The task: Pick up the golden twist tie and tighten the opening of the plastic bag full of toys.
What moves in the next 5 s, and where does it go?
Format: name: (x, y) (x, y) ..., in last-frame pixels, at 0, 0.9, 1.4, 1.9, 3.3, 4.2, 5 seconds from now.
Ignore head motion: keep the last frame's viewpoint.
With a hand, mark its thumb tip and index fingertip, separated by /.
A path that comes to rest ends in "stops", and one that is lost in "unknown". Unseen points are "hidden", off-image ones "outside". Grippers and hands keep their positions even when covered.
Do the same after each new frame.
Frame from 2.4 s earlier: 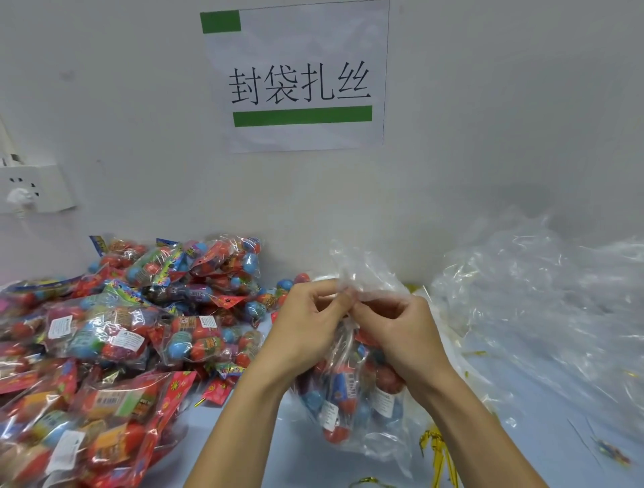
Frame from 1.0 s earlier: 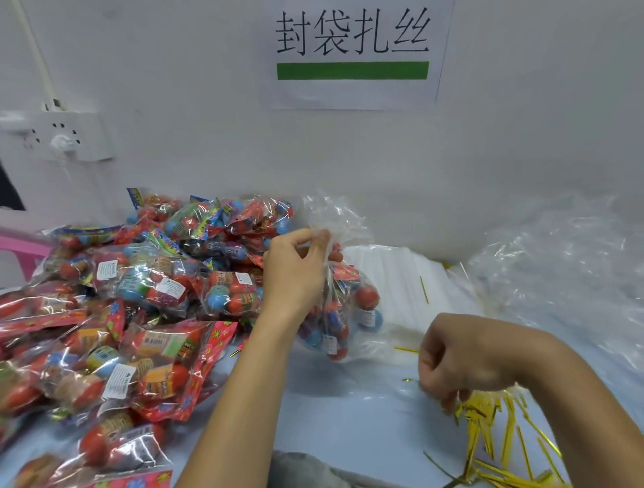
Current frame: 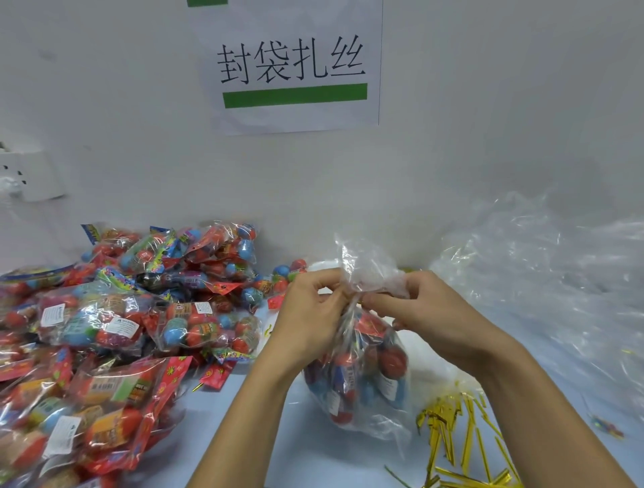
clear bag filled with toys: (360, 367) (360, 363) (379, 366) (384, 365) (377, 351) (380, 339) (383, 338)
golden twist tie: (358, 295) (355, 290) hidden hidden (357, 295) (366, 284) (366, 280)
left hand: (362, 279)/(368, 307) (362, 267)/(370, 299) (379, 265)/(393, 268) (383, 274)/(401, 275) (362, 290)/(363, 293) (360, 282)/(364, 293) (367, 277)/(370, 295)
right hand: (357, 298)/(360, 310) (370, 297)/(353, 293) (360, 301)/(354, 297) (378, 307)/(350, 300) (366, 282)/(370, 304) (375, 273)/(379, 285) (365, 278)/(375, 291)

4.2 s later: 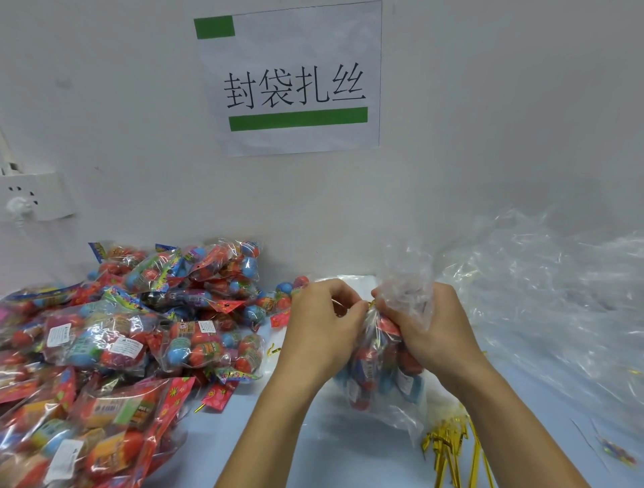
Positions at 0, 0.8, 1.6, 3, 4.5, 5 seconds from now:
clear bag filled with toys: (382, 360) (385, 360) (386, 359) (398, 358) (402, 328) (367, 310)
golden twist tie: (368, 304) (368, 300) (372, 301) (393, 301) (427, 281) (398, 271)
left hand: (363, 302)/(366, 314) (369, 297)/(372, 315) (357, 299)/(361, 296) (392, 309)/(397, 311) (333, 281)/(342, 290) (344, 275)/(347, 274)
right hand: (377, 292)/(381, 306) (367, 298)/(377, 312) (378, 294)/(384, 306) (396, 293)/(394, 290) (433, 277)/(429, 269) (402, 291)/(388, 279)

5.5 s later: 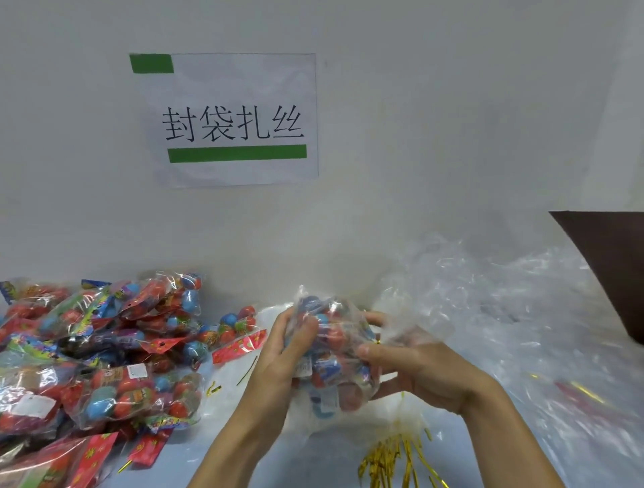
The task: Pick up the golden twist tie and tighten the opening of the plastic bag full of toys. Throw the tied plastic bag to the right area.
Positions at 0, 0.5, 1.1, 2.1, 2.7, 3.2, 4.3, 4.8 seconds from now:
clear bag filled with toys: (332, 357) (501, 161) hidden hidden hidden hidden hidden hidden
transparent plastic bag: hidden hidden hidden (441, 276) (312, 330) (294, 328) (269, 334) (286, 341)
left hand: (316, 312)/(327, 305) (286, 340)/(293, 345) (327, 382)/(341, 372) (331, 317)/(339, 319) (264, 331)/(272, 327) (279, 334)/(268, 362) (282, 347)/(269, 329) (302, 363)/(287, 311)
right hand: (353, 353)/(341, 317) (514, 155)/(495, 174) (438, 345)/(426, 339) (397, 332)/(395, 311) (292, 332)/(325, 299) (300, 346)/(303, 333) (289, 358)/(297, 320) (313, 344)/(317, 332)

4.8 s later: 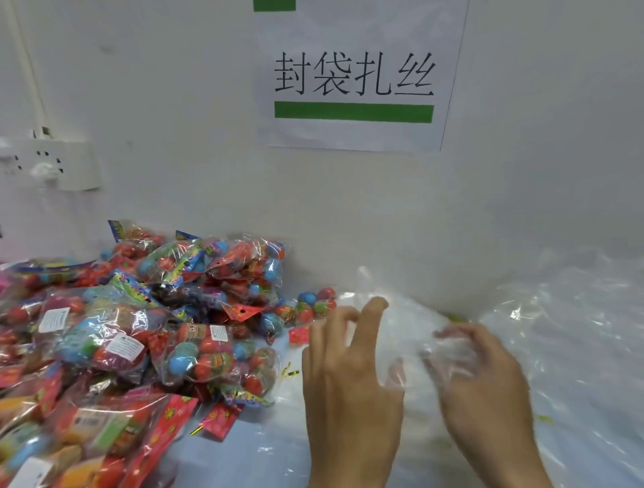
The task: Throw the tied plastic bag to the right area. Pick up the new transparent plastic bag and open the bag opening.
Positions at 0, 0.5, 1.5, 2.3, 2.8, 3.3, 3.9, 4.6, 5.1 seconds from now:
transparent plastic bag: (408, 347) (410, 369) (400, 371) (408, 349) (491, 358) stops
toy pack with red header: (104, 337) (104, 337) (104, 337) (104, 337) (104, 337) (145, 350) (374, 307) (362, 332) (392, 338)
left hand: (406, 374)/(402, 307) (356, 380)/(361, 307) (343, 363)/(354, 345) (353, 344)/(354, 332) (290, 314)/(284, 303) (267, 359)/(266, 327) (365, 275)/(369, 282) (325, 279)/(344, 313) (266, 330)/(263, 303)
right hand: (420, 353)/(432, 340) (438, 371)/(436, 350) (421, 366)/(437, 321) (433, 352)/(434, 324) (467, 368)/(466, 272) (422, 368)/(400, 312) (354, 361)/(366, 282) (377, 329)/(368, 317) (402, 326)/(401, 321)

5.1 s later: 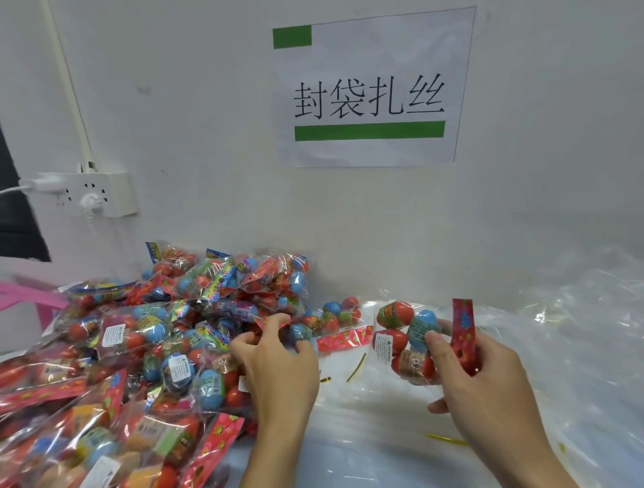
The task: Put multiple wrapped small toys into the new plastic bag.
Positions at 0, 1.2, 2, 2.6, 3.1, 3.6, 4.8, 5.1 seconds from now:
transparent plastic bag: (503, 342) (503, 342) (503, 342) (503, 342) (503, 342) (503, 342) (464, 294) (458, 286)
toy pack with red header: (421, 342) (439, 356) (435, 329) (433, 330) (643, 296) (600, 422) (468, 339) (466, 331)
toy pack with purple toy and red header: (241, 313) (414, 339) (422, 361) (434, 364) outside (615, 387) (494, 338) (479, 340)
left hand: (298, 339)/(294, 314) (424, 303)/(433, 290) (405, 298)/(388, 298) (384, 297)/(401, 323) (409, 304)/(398, 315) (461, 357)/(448, 324) (462, 333)/(433, 286) (440, 319)/(457, 300)
right hand: (428, 331)/(427, 326) (434, 316)/(383, 321) (406, 326)/(391, 324) (394, 334)/(384, 342) (570, 284)/(522, 243) (549, 426)/(501, 352) (445, 327)/(461, 317) (419, 346)/(446, 299)

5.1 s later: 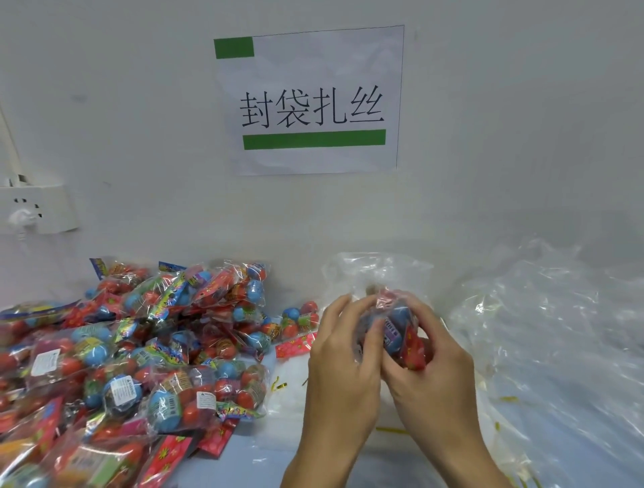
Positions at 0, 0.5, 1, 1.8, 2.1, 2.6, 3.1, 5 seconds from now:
transparent plastic bag: (377, 287) (413, 298) (324, 295) (327, 342) (391, 348) (405, 384) (388, 379) (455, 463)
toy pack with red header: (387, 327) (426, 327) (361, 327) (340, 368) (389, 362) (408, 361) (389, 367) (410, 402)
toy pack with purple toy and red header: (402, 334) (444, 332) (377, 335) (367, 371) (419, 378) (450, 372) (426, 386) (445, 404)
left hand: (379, 317)/(391, 298) (438, 338)/(427, 319) (337, 288)/(306, 311) (360, 358)/(336, 360) (409, 365)/(373, 361) (341, 351)/(350, 385) (349, 365)/(359, 393) (441, 430)/(441, 346)
right hand: (362, 345)/(381, 298) (403, 327)/(432, 313) (333, 340)/(358, 315) (344, 374)/(359, 382) (386, 373)/(406, 363) (408, 358)/(423, 371) (373, 377)/(382, 388) (380, 381)/(393, 401)

